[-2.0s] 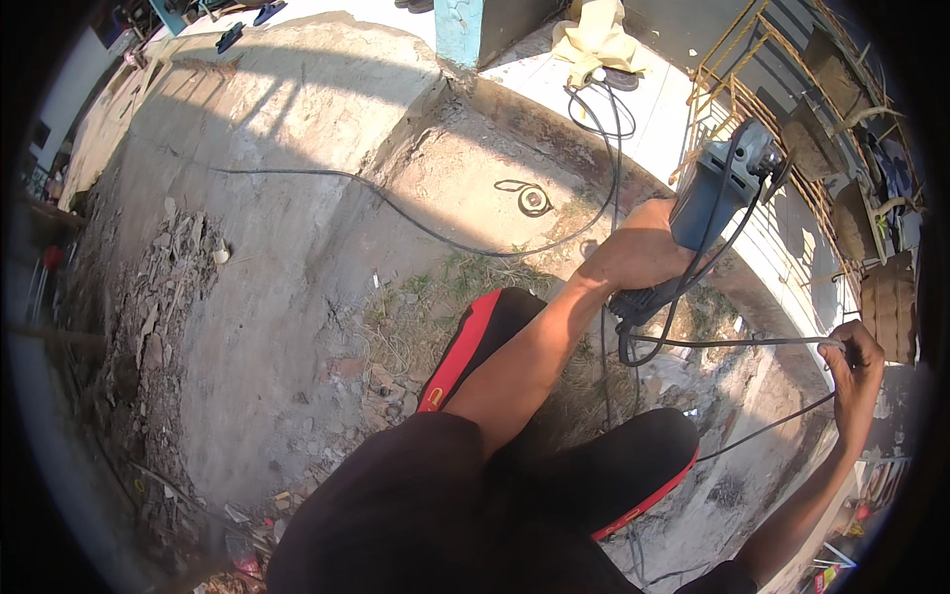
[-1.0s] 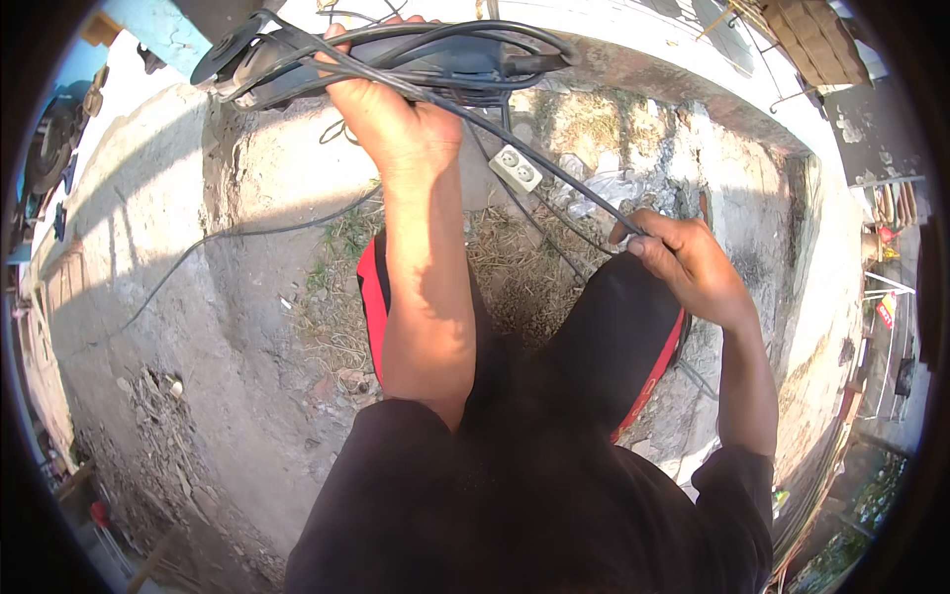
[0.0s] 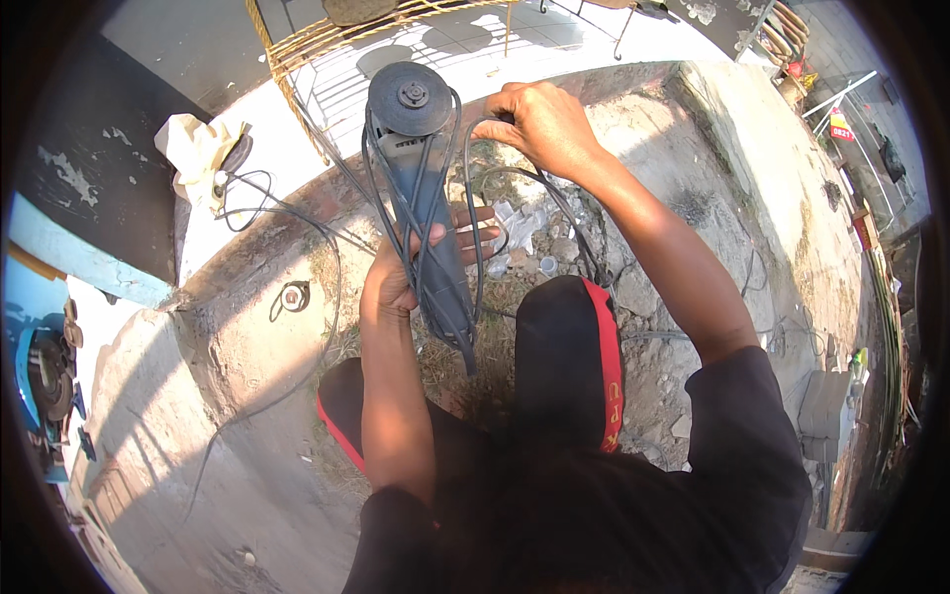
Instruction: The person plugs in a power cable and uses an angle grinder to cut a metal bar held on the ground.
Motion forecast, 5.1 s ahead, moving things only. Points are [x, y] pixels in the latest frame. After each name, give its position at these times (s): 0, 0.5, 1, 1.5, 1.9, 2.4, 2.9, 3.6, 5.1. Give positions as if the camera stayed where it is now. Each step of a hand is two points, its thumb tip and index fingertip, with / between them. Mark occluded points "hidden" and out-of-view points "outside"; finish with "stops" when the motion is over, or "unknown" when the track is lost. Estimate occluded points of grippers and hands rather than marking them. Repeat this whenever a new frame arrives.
angle grinder with black cord: [422, 208] [351, 216] [306, 236] [329, 227] [326, 237] [311, 229] [387, 209] [262, 225] [277, 156]
left hand: [439, 225]/[456, 208] [340, 220]/[365, 199] [290, 233]/[318, 211] [299, 222]/[322, 184] [302, 274]/[336, 226] [326, 288]/[350, 230] [409, 261]/[407, 239] [327, 221]/[313, 217] [280, 252]/[261, 245]
right hand: [479, 137]/[499, 122] [500, 312]/[486, 301] [540, 209]/[557, 208] [522, 248]/[525, 227] [462, 255]/[468, 194] [429, 234]/[432, 241] [522, 81]/[542, 49] [375, 233]/[383, 228] [290, 176]/[307, 157]

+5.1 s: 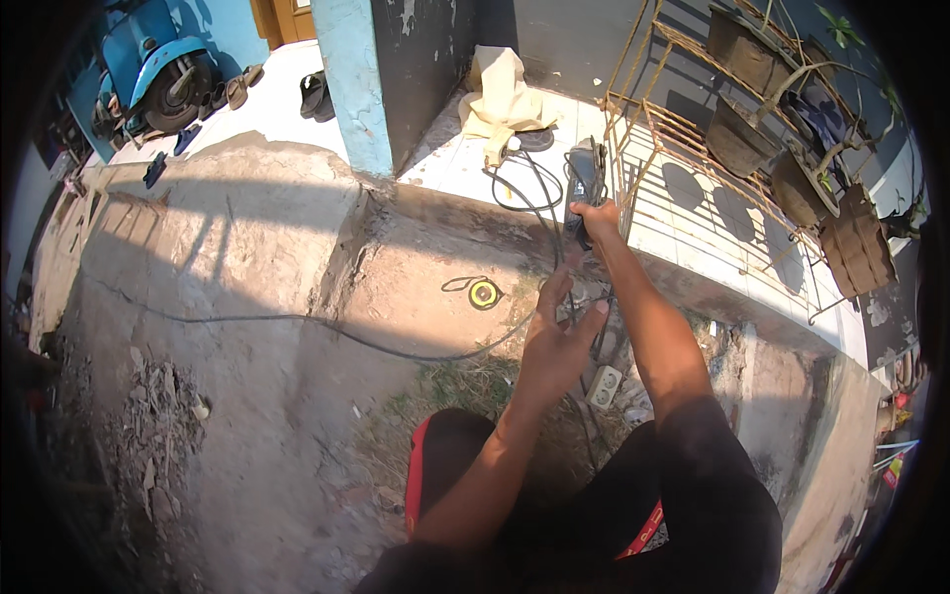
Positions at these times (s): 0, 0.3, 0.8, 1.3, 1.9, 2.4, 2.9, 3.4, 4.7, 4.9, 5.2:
beige two-outlet socket block: [512, 144] [512, 144] [512, 144] [512, 144] [512, 144] [512, 144] [601, 265] [626, 333] [540, 294] [541, 291] [539, 281]
white plug with black extension cable: hidden hidden hidden hidden hidden hidden [612, 258] [629, 324] [574, 313] [577, 313] hidden
black plug with short wire: hidden hidden hidden hidden hidden hidden [589, 249] [612, 309] [563, 264] [560, 270] hidden
left hand: [604, 302]/[566, 264] [602, 313]/[570, 275] [584, 295]/[556, 264] [593, 299]/[573, 266] [605, 331]/[581, 287] [610, 319]/[588, 278] [466, 262]/[459, 246] [554, 295]/[596, 304] [539, 259]/[547, 276] [537, 256]/[539, 278] [533, 254]/[526, 269]
right hand: [572, 205]/[590, 204] [573, 197]/[604, 194] [558, 209]/[589, 193] [537, 227]/[546, 229] [534, 171]/[532, 178] [544, 212]/[554, 214] [634, 165]/[621, 177] [714, 292]/[690, 298] [571, 284]/[579, 274] [566, 283]/[573, 273] [565, 271]/[571, 258]

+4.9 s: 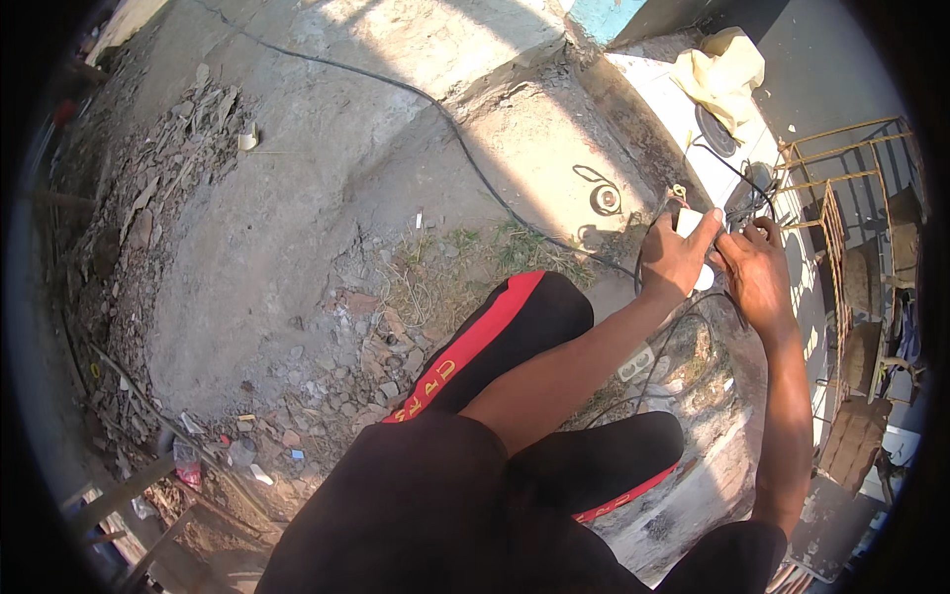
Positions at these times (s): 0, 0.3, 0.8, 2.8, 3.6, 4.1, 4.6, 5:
beige two-outlet socket block: [695, 238] [696, 228] [672, 201] [669, 265] [678, 283] [670, 206] [643, 206] [671, 255]
white plug with black extension cable: [704, 278] hidden hidden hidden [745, 363] [685, 242] [663, 254] [701, 317]
black plug with short wire: [721, 235] hidden hidden [754, 275] hidden hidden hidden hidden
left hand: [716, 210]/[688, 226] [720, 206]/[688, 210] [713, 194]/[681, 201] [688, 218]/[653, 230] [728, 294]/[687, 295] [707, 148]/[690, 162] [667, 148]/[654, 159] [695, 229]/[671, 232]
right hand: [718, 248]/[730, 246] [729, 239]/[739, 235] [735, 222]/[733, 212] [788, 295]/[797, 277] [694, 343]/[647, 351] [673, 372]/[692, 360] [705, 340]/[697, 325] [653, 290]/[623, 306]

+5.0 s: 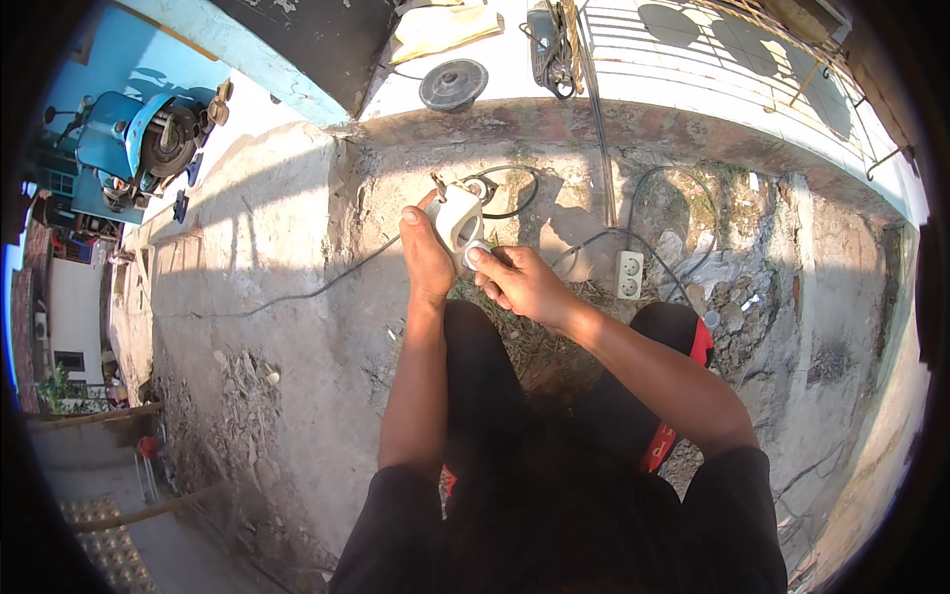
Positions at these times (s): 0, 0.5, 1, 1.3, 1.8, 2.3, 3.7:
beige two-outlet socket block: [456, 220] [454, 215] [470, 212] [328, 225] [351, 177] [379, 272] [379, 272]
yellow and black tape measure: [477, 189] [477, 189] [477, 189] [477, 189] [477, 189] [469, 192] [547, 76]
white plug with black extension cable: [475, 254] [471, 252] [489, 254] [754, 215] [726, 362] stops
left hand: [403, 210]/[457, 196] [401, 189]/[460, 199] [412, 177]/[467, 190] [274, 223]/[315, 199] [306, 194]/[340, 187] [478, 205]/[454, 187] [590, 280]/[575, 253]
right hand: [473, 257]/[485, 283] [470, 269]/[496, 264] [486, 268]/[513, 258] [748, 238]/[736, 239] [717, 358]/[701, 360] [701, 411]/[690, 408] [665, 310]/[674, 311]

